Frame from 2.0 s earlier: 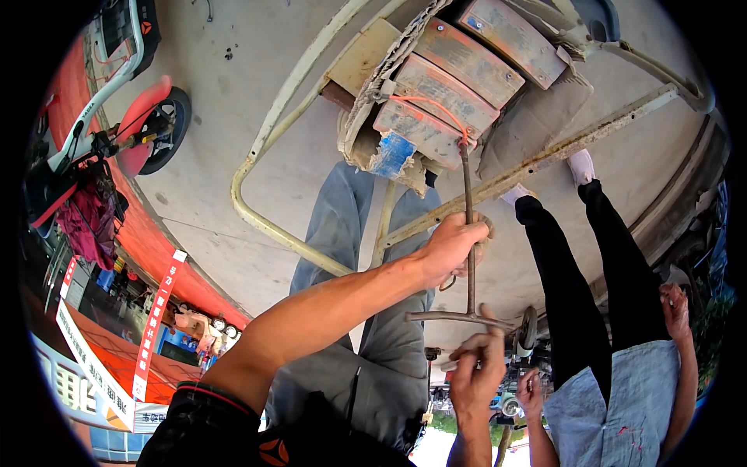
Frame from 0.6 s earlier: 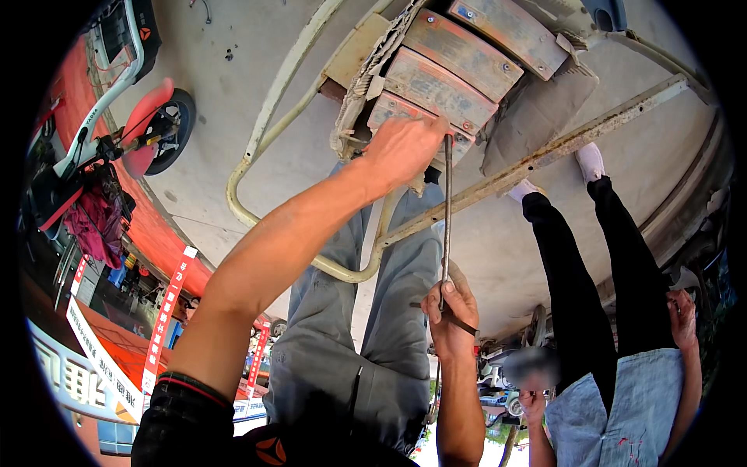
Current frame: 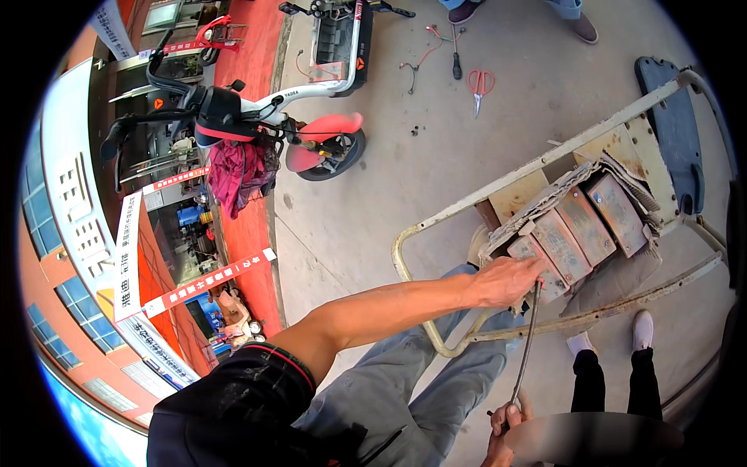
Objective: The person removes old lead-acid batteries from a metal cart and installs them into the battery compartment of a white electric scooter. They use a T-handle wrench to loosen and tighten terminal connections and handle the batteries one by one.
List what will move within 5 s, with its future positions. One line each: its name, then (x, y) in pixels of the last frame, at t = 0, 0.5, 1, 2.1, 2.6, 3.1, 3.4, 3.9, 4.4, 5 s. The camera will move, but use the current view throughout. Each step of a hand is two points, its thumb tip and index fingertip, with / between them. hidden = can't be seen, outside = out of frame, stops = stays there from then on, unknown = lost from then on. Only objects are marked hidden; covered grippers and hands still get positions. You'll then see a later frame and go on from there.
metal T-handle wrench: (526, 348) (458, 352) (421, 331) (461, 140) (433, 134) (441, 176) (473, 230) (477, 345) (513, 358) (518, 352)
short orange jumper wire: hidden hidden (347, 278) (460, 161) (492, 131) stops
dusty orange-topped battery: (539, 266) (539, 266) (539, 266) (539, 266) (539, 266) (539, 266) (539, 266) (541, 269) (529, 263) (521, 264)
left hand: (531, 284)/(536, 270) (413, 285)/(417, 270) (356, 239)/(357, 237) (469, 116)/(468, 115) (436, 120)/(442, 134) (483, 122)/(491, 120) (478, 253)/(484, 229) (524, 271)/(530, 250) (533, 237)/(516, 224) (517, 244)/(511, 250)
right hand: (510, 407)/(519, 389) (464, 411)/(467, 391) (399, 371)/(409, 355) (430, 144)/(438, 150) (407, 154)/(414, 157) (380, 239)/(394, 235) (398, 271)/(411, 271) (410, 352)/(416, 352) (488, 373)/(494, 371) (509, 344)/(519, 338)

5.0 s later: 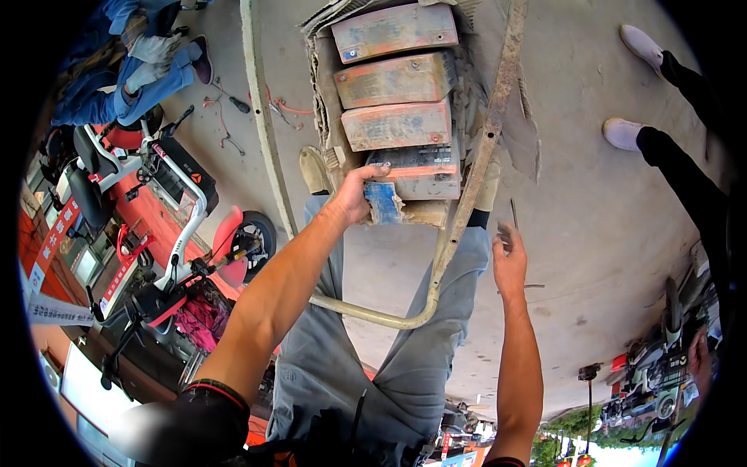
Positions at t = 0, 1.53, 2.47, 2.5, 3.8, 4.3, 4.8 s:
metal T-handle wrench: (517, 239) (471, 277) hidden hidden hidden hidden hidden
dusty orange-topped battery: (414, 174) (286, 268) (246, 278) (249, 275) (213, 168) (220, 135) (226, 137)
left hand: (384, 165)/(395, 173) (260, 304)/(260, 260) (249, 296)/(230, 280) (253, 294)/(233, 278) (224, 183)/(209, 170) (227, 142)/(224, 135) (220, 119)/(222, 120)
right hand: (497, 243)/(503, 227) (407, 325)/(410, 309) (435, 316)/(439, 297) (421, 310)/(428, 285) (401, 115)/(424, 117) (175, 215)/(179, 206) (224, 195)/(226, 191)

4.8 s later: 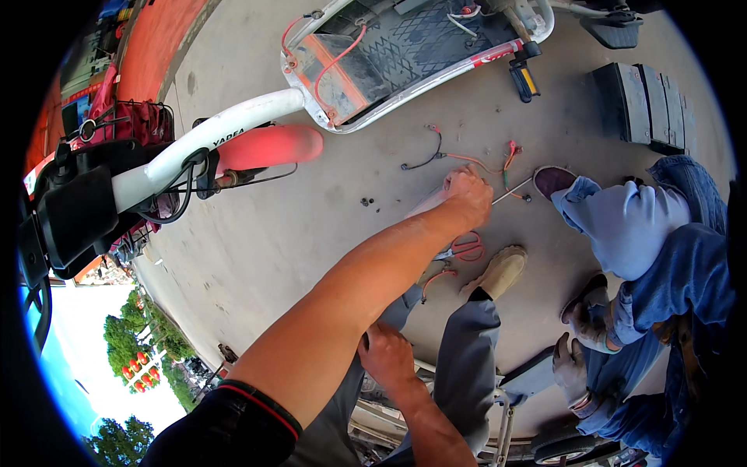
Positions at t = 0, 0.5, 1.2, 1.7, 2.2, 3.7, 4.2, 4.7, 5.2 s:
dusty orange-topped battery: (441, 201) (449, 203) (455, 196) (447, 209) (447, 209) (452, 212) (451, 202) (447, 206) (440, 202)
black and white scooter power leads: (463, 20) (463, 20) (463, 20) (463, 20) (463, 20) (463, 20) (457, 21) (475, 10) (478, 18)
left hand: (472, 210)/(472, 185) (413, 255)/(405, 227) (446, 218)/(457, 185) (477, 210)/(480, 187) (483, 203)/(483, 188) (468, 221)/(481, 171) (447, 229)/(454, 178) (460, 219)/(450, 175) (450, 216)/(442, 186)
right hand: (362, 341)/(366, 327) (366, 349)/(366, 341) (450, 271)/(452, 270) (485, 170)/(488, 166) (507, 131)/(503, 110) (506, 106)/(501, 83) (458, 37)/(463, 5) (467, 14)/(470, 5) (469, 26)/(468, 13)

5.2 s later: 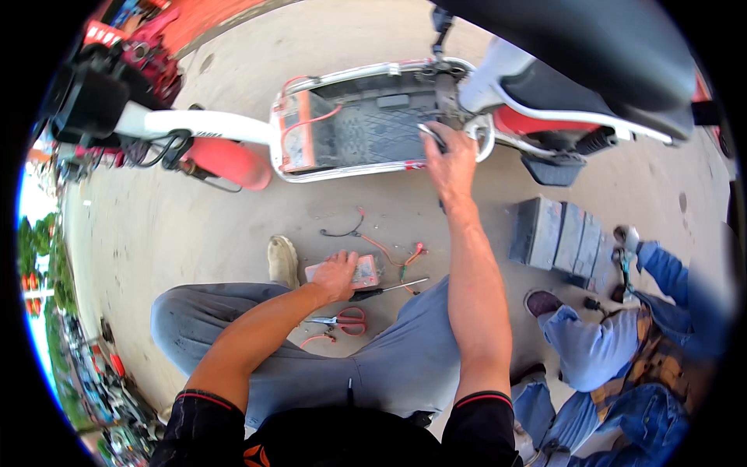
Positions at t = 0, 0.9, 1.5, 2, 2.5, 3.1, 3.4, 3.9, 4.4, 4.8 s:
dusty orange-topped battery: (343, 273) (350, 265) (359, 103) (377, 115) (394, 113) (390, 111) (397, 107) (394, 108) (385, 103) (385, 103)
black and white scooter power leads: (430, 133) (442, 131) (450, 130) (443, 129) (453, 134) (456, 140) (454, 142) (442, 145) (434, 140) (426, 135)
left hand: (347, 288)/(349, 260) (337, 286)/(335, 250) (347, 126)/(332, 57) (371, 123)/(371, 72) (387, 126)/(398, 86) (381, 133)/(378, 89) (388, 131)/(385, 87) (386, 130)/(384, 84) (298, 237)/(323, 213) (245, 245)/(260, 216)
right hand: (421, 137)/(426, 126) (438, 133)/(440, 126) (447, 134)/(448, 127) (441, 131)/(444, 125) (449, 139)/(450, 132) (455, 144)/(454, 137) (454, 145)/(454, 138) (441, 150)/(445, 137) (434, 146)/(440, 134) (422, 143)/(434, 129)

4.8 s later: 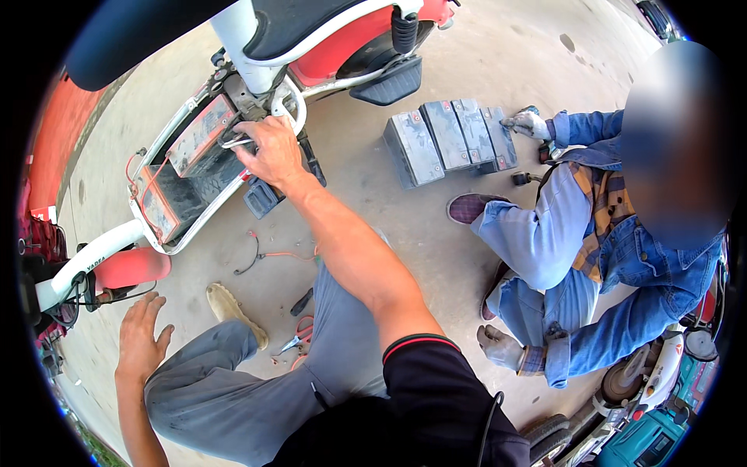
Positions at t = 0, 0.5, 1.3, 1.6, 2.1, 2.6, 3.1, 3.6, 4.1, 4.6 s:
left hand: (167, 329)/(159, 300) (196, 243)/(188, 202) (221, 209)/(215, 197) (218, 203)/(214, 185) (221, 181)/(217, 163) (227, 166)/(226, 149) (224, 177)/(222, 161) (217, 193)/(217, 181) (213, 190)/(211, 179) (207, 182)/(196, 162)
right hand: (238, 150)/(239, 132) (236, 156)/(235, 131) (244, 344)/(233, 317) (281, 443)/(276, 427) outside outside outside outside stops

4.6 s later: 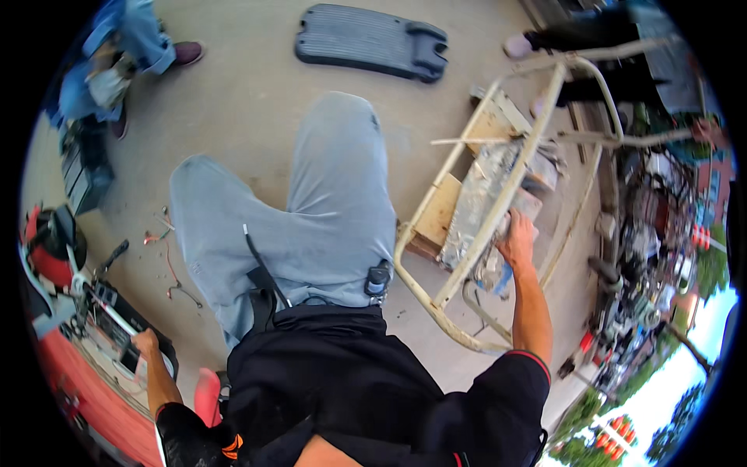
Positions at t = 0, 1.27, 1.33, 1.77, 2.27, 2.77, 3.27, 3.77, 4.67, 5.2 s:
dusty orange-topped battery: (521, 216) (502, 251) (505, 259) (507, 265) (578, 311) (223, 168) (195, 162) (169, 171) (162, 172) (150, 181)
left hand: (146, 329)/(138, 339) (144, 336)/(140, 330) (146, 334)/(142, 329) (147, 328)/(144, 327) (151, 319)/(137, 330) (151, 322)/(141, 324) (155, 325)/(138, 328) (159, 323)/(137, 329) (160, 320)/(137, 328) (144, 275)/(130, 274)
right hand: (498, 237)/(510, 208) (473, 264)/(495, 232) (474, 267)/(497, 235) (481, 284)/(510, 256) (575, 300)/(622, 255) (285, 163)/(278, 32) (203, 163)/(184, 117) (172, 178)/(159, 136) (155, 180)/(152, 146) (145, 184)/(155, 165)

